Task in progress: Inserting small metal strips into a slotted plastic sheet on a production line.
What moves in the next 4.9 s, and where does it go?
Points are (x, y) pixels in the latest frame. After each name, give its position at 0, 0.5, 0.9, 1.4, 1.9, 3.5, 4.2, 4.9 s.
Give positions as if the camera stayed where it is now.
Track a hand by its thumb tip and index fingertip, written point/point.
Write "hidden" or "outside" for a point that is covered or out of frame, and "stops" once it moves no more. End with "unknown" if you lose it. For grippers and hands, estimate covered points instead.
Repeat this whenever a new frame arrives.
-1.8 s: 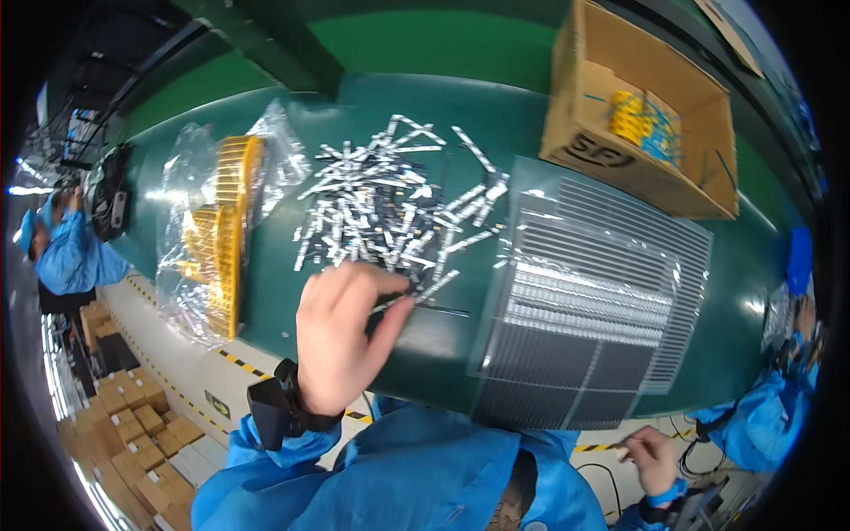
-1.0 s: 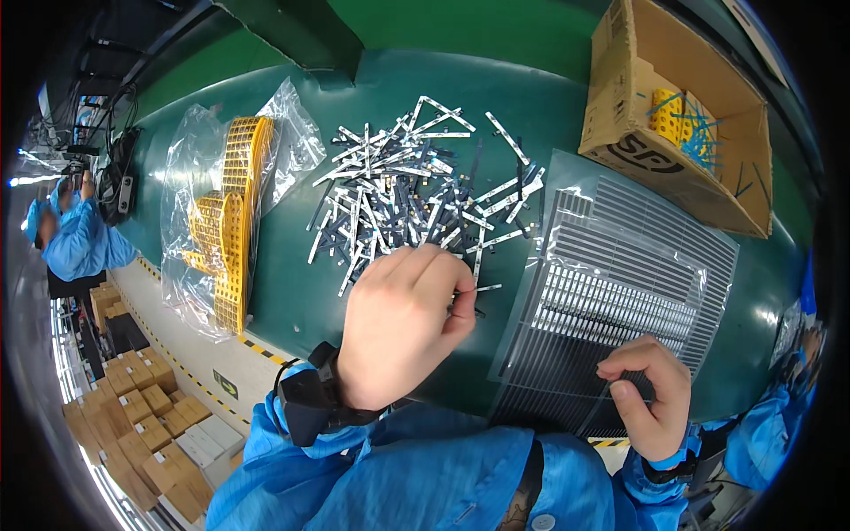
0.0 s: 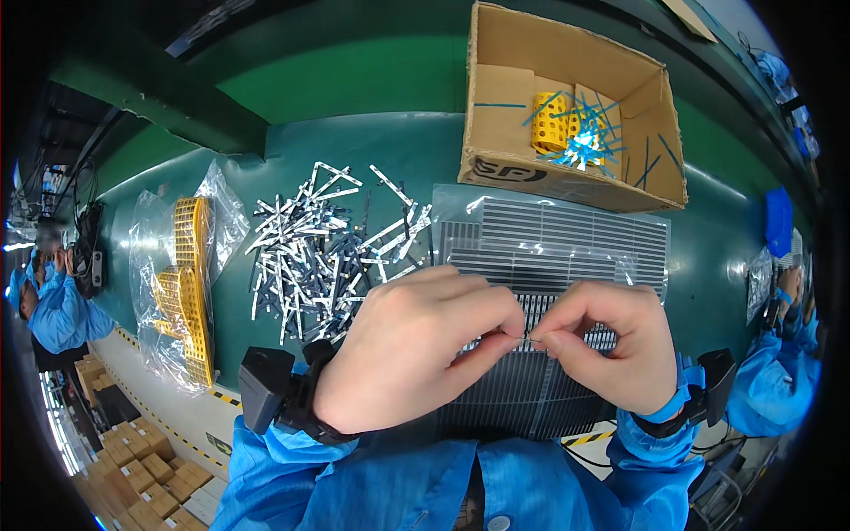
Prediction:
thin white metal strip: (526, 337) (524, 338) (528, 343) (483, 293) (512, 334) (546, 283) (510, 290) (509, 290)
left hand: (495, 343)/(503, 332) (495, 338)/(500, 329) (504, 365)/(517, 349) (472, 306)/(475, 284) (499, 341)/(523, 253) (469, 372)/(488, 302) (455, 337)/(485, 321) (457, 331)/(479, 314)
right hand: (548, 340)/(545, 332) (543, 344)/(543, 336) (535, 325)/(533, 317) (656, 131)/(662, 128) (578, 339)/(595, 317) (576, 290)/(582, 293) (540, 286)/(548, 294) (538, 289)/(545, 292)

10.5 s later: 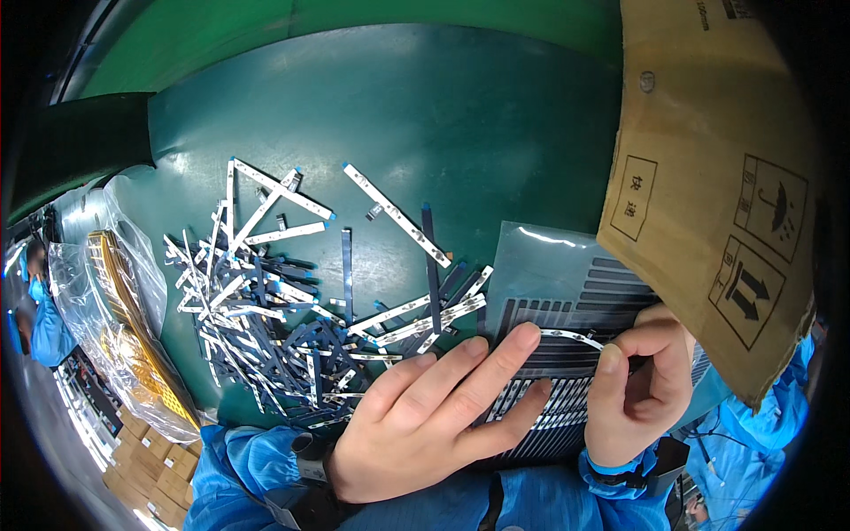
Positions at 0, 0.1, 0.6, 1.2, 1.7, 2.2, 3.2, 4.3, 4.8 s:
thin white metal strip: (571, 335) (572, 335) (571, 334) (561, 326) (565, 312) (564, 281) (575, 335) stops
thin white metal strip: hidden hidden hidden hidden hidden hidden (448, 282) (542, 325) (561, 346)
left hand: (498, 405)/(530, 394) (501, 407)/(532, 394) (506, 411)/(534, 394) (500, 415)/(529, 386) (493, 419)/(530, 379) (467, 421)/(507, 388) (397, 288)/(382, 275) (488, 327)/(493, 340) (485, 359)/(509, 339)
right hand: (607, 351)/(614, 357) (604, 353)/(612, 358) (601, 347)/(612, 352) (598, 337)/(609, 340) (606, 320)/(627, 319) (581, 358)/(603, 300) (559, 402)/(574, 366) (566, 325)/(574, 317) (592, 354)/(600, 359)

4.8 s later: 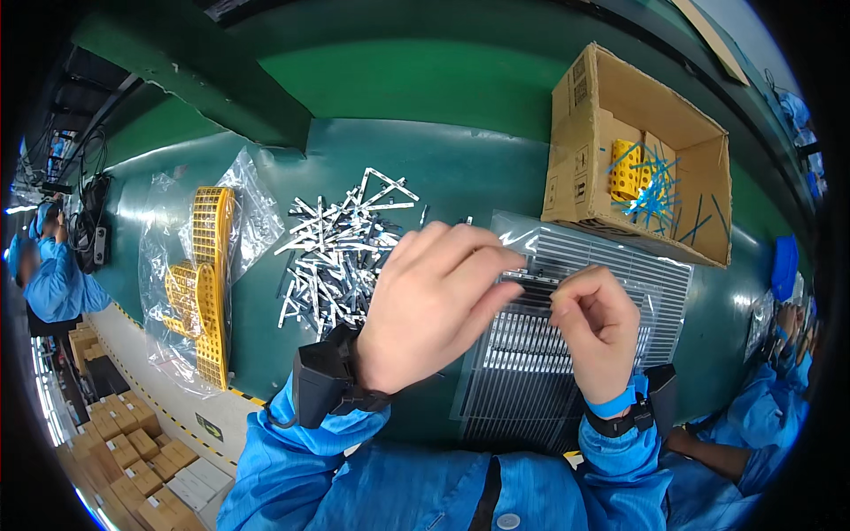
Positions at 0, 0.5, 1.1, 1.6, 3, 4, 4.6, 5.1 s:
thin white metal strip: (531, 280) (506, 270) (500, 266) (521, 275) (519, 282) (528, 324) (533, 355) (502, 358)
left hand: (490, 283)/(501, 257) (446, 253)/(444, 245) (392, 212)/(391, 211) (495, 303)/(496, 293) (505, 302)/(512, 259) (503, 326)/(517, 304) (517, 358)/(522, 346) (502, 368)/(504, 357)
right hand: (556, 301)/(560, 299) (544, 285)/(547, 279) (527, 280)/(538, 274) (544, 287)/(547, 277) (524, 328)/(531, 325) (540, 332)/(543, 324) (545, 350)/(547, 345) (639, 285)/(646, 280)

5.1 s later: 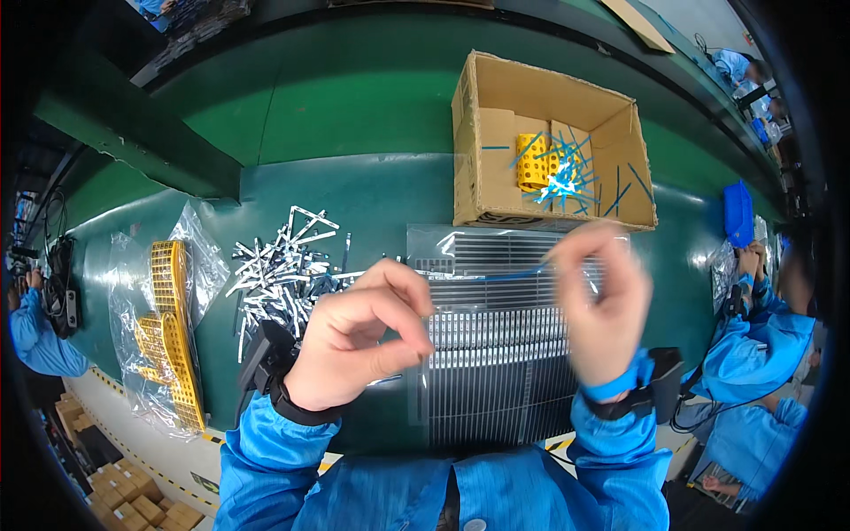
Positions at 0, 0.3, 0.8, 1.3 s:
thin white metal strip: (428, 356) (450, 344) (462, 369) (468, 344)
blue backing film strip: (513, 275) (612, 208) hidden hidden
left hand: (432, 366)/(428, 354) (441, 349)/(444, 339) (446, 377)/(456, 329) (439, 351)/(422, 305)
right hand: (557, 265)/(560, 259) (627, 169)/(628, 169) (476, 369)/(485, 349) (488, 346)/(492, 330)

